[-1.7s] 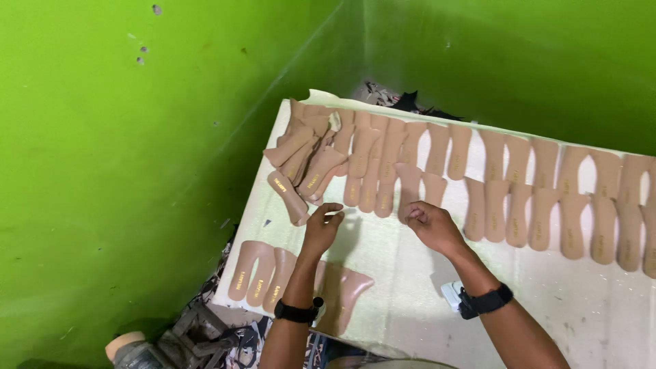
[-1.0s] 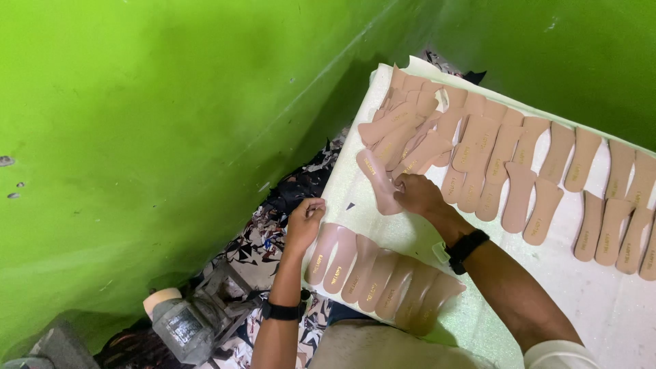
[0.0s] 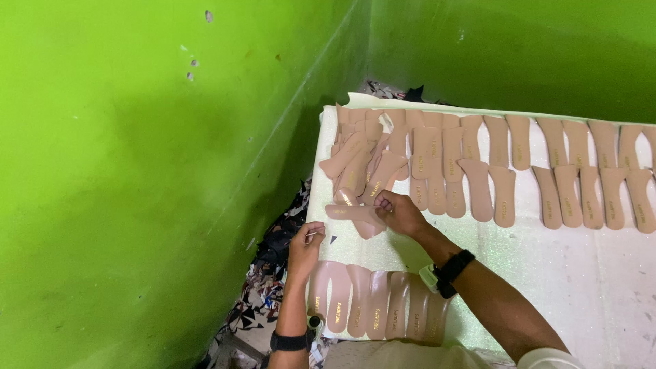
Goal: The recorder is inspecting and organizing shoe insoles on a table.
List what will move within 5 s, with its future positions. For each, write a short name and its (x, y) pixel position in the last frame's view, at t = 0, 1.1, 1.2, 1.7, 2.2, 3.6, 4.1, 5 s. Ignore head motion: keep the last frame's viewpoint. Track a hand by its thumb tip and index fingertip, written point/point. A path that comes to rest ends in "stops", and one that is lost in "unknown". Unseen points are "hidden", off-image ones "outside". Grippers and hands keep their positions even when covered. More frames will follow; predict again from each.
tan insole with gold lettering: (355, 214) (453, 245) (467, 245) (517, 228) (528, 208) (544, 195) stops
left hand: (320, 235)/(322, 227) (451, 249)/(449, 248) (463, 248)/(462, 247) (515, 231)/(511, 231) (521, 209)/(515, 211) (537, 194)/(526, 194) (534, 199)/(522, 197) (444, 199)/(442, 198)
right hand: (376, 211)/(378, 209) (485, 234)/(481, 222) (493, 238)/(488, 231) (537, 250)/(535, 243) (549, 245)/(551, 240) (538, 250)/(533, 232) (542, 250)/(536, 230) (512, 233)/(507, 223)

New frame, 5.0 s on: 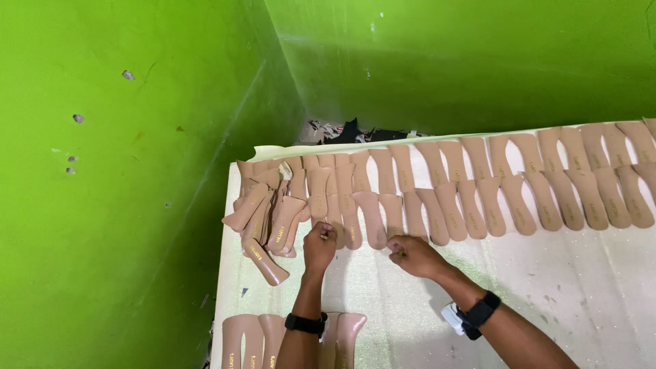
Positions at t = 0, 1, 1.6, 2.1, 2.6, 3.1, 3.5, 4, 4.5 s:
tan insole with gold lettering: (318, 193) (318, 193) (319, 185) (320, 186) (318, 190) (338, 181) (403, 232) (409, 281) (413, 303)
left hand: (333, 231)/(333, 230) (321, 214)/(319, 210) (322, 210)/(316, 209) (322, 209)/(316, 208) (326, 211)/(318, 209) (328, 222)/(329, 222) (329, 229)/(331, 227) (364, 249)/(367, 245) (416, 273)/(417, 269)
right hand: (391, 256)/(390, 246) (326, 169)/(326, 159) (314, 162)/(323, 154) (320, 163)/(322, 157) (328, 171)/(327, 168) (347, 163)/(349, 158) (415, 209)/(415, 207) (423, 257)/(422, 253) (427, 271)/(424, 269)

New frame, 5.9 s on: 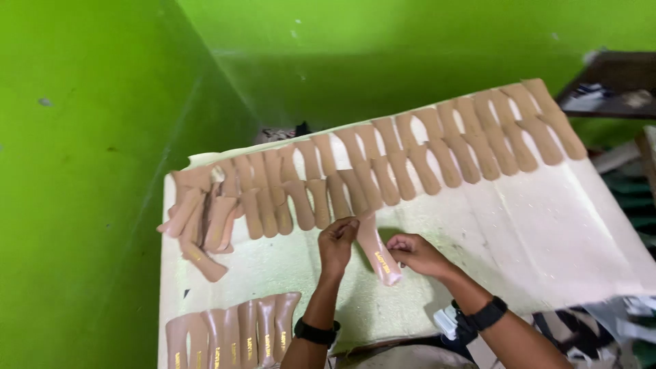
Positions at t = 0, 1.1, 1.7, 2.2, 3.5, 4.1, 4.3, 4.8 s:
tan insole with gold lettering: (377, 249) outside outside outside hidden hidden hidden hidden
left hand: (355, 225)/(357, 220) (545, 166)/(545, 162) (558, 159)/(559, 151) (557, 156)/(555, 151) (277, 302)/(277, 298) (201, 340)/(201, 336) (190, 334)/(191, 330) (164, 299)/(167, 294)
right hand: (391, 255)/(388, 255) (589, 208)/(593, 203) (613, 188)/(612, 181) (606, 187)/(607, 178) (438, 220)/(433, 215) (319, 238)/(315, 232) (303, 231)/(300, 227) (276, 183)/(274, 181)

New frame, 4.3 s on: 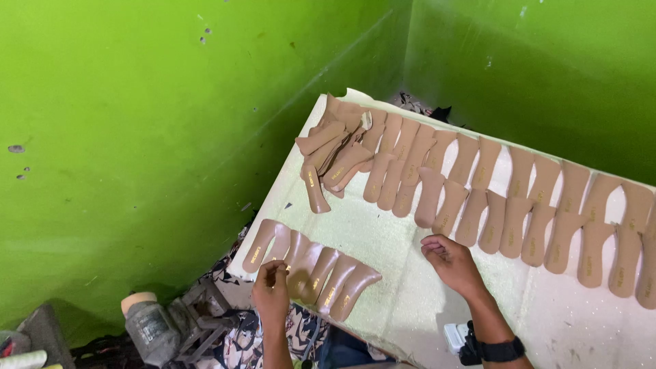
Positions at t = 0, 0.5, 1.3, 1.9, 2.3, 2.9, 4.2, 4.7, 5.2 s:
tan insole with gold lettering: (417, 158) (417, 158) (417, 158) (417, 162) (415, 160) (392, 167) outside outside outside
left hand: (281, 268)/(281, 264) (271, 221)/(274, 217) (254, 203)/(254, 199) (261, 206)/(260, 202) (261, 206)/(261, 204) (276, 203)/(279, 199) outside outside outside
right hand: (427, 249)/(424, 243) (421, 182)/(418, 178) (412, 148)/(427, 148) (420, 155)/(431, 160) (422, 153)/(425, 160) (403, 160)/(402, 167) outside outside outside

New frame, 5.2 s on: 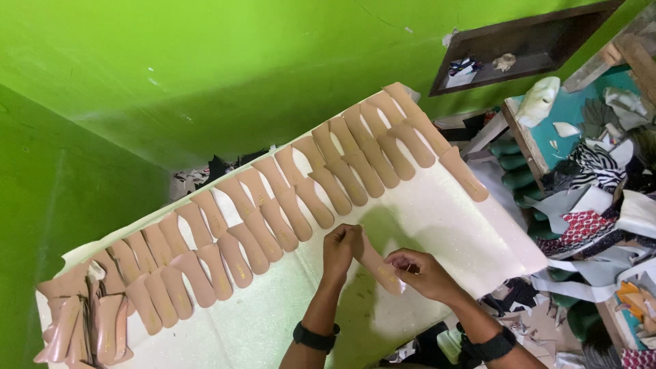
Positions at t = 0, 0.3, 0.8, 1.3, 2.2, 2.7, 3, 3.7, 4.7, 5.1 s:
tan insole with gold lettering: (376, 262) (410, 239) (452, 210) (456, 191) (458, 181) (460, 179) (461, 180) (462, 180) (456, 197) hidden
left hand: (356, 227)/(361, 234) (385, 209)/(390, 215) (429, 185)/(423, 184) (441, 185)/(436, 185) (441, 178)/(433, 179) (445, 177)/(437, 180) (443, 176)/(435, 180) (440, 176)/(431, 178) (274, 364)/(270, 359) outside
right hand: (396, 272)/(389, 263) (431, 255)/(423, 245) (474, 232)/(469, 227) (474, 212)/(469, 207) (474, 223)/(470, 214) (476, 222)/(471, 212) (477, 222)/(471, 210) (478, 222)/(472, 211) (430, 238)/(422, 232) (318, 302)/(314, 292)

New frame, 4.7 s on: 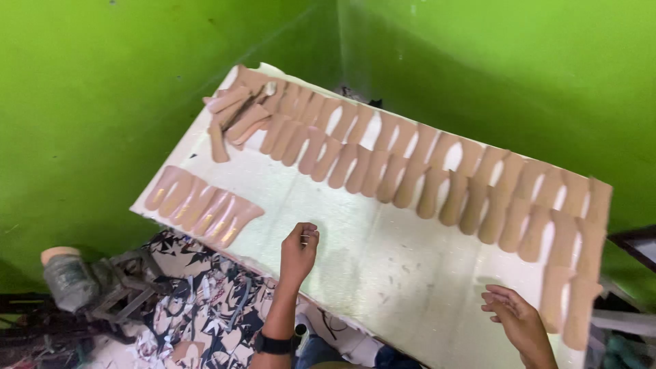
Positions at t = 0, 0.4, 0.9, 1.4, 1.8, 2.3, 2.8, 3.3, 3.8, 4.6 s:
tan insole with gold lettering: (227, 99) (227, 99) (227, 99) (227, 99) (227, 99) (228, 93) (226, 93) (223, 112) (227, 111) (218, 99)
left hand: (316, 233)/(315, 229) (203, 248)/(205, 244) (133, 197)/(136, 195) (117, 143)/(123, 140) (154, 109)/(157, 105) (213, 95)/(215, 90) (210, 101)/(211, 98) (206, 117)/(209, 116) (212, 118)/(215, 117) (200, 103)/(203, 102)
right hand: (491, 299)/(487, 289) (373, 237)/(374, 230) (268, 190)/(267, 182) (247, 158)/(248, 152) (243, 143)/(245, 139) (238, 126)/(240, 125) (231, 116)/(237, 117) (233, 116)/(246, 112) (233, 119)/(237, 114) (233, 109)/(240, 109)

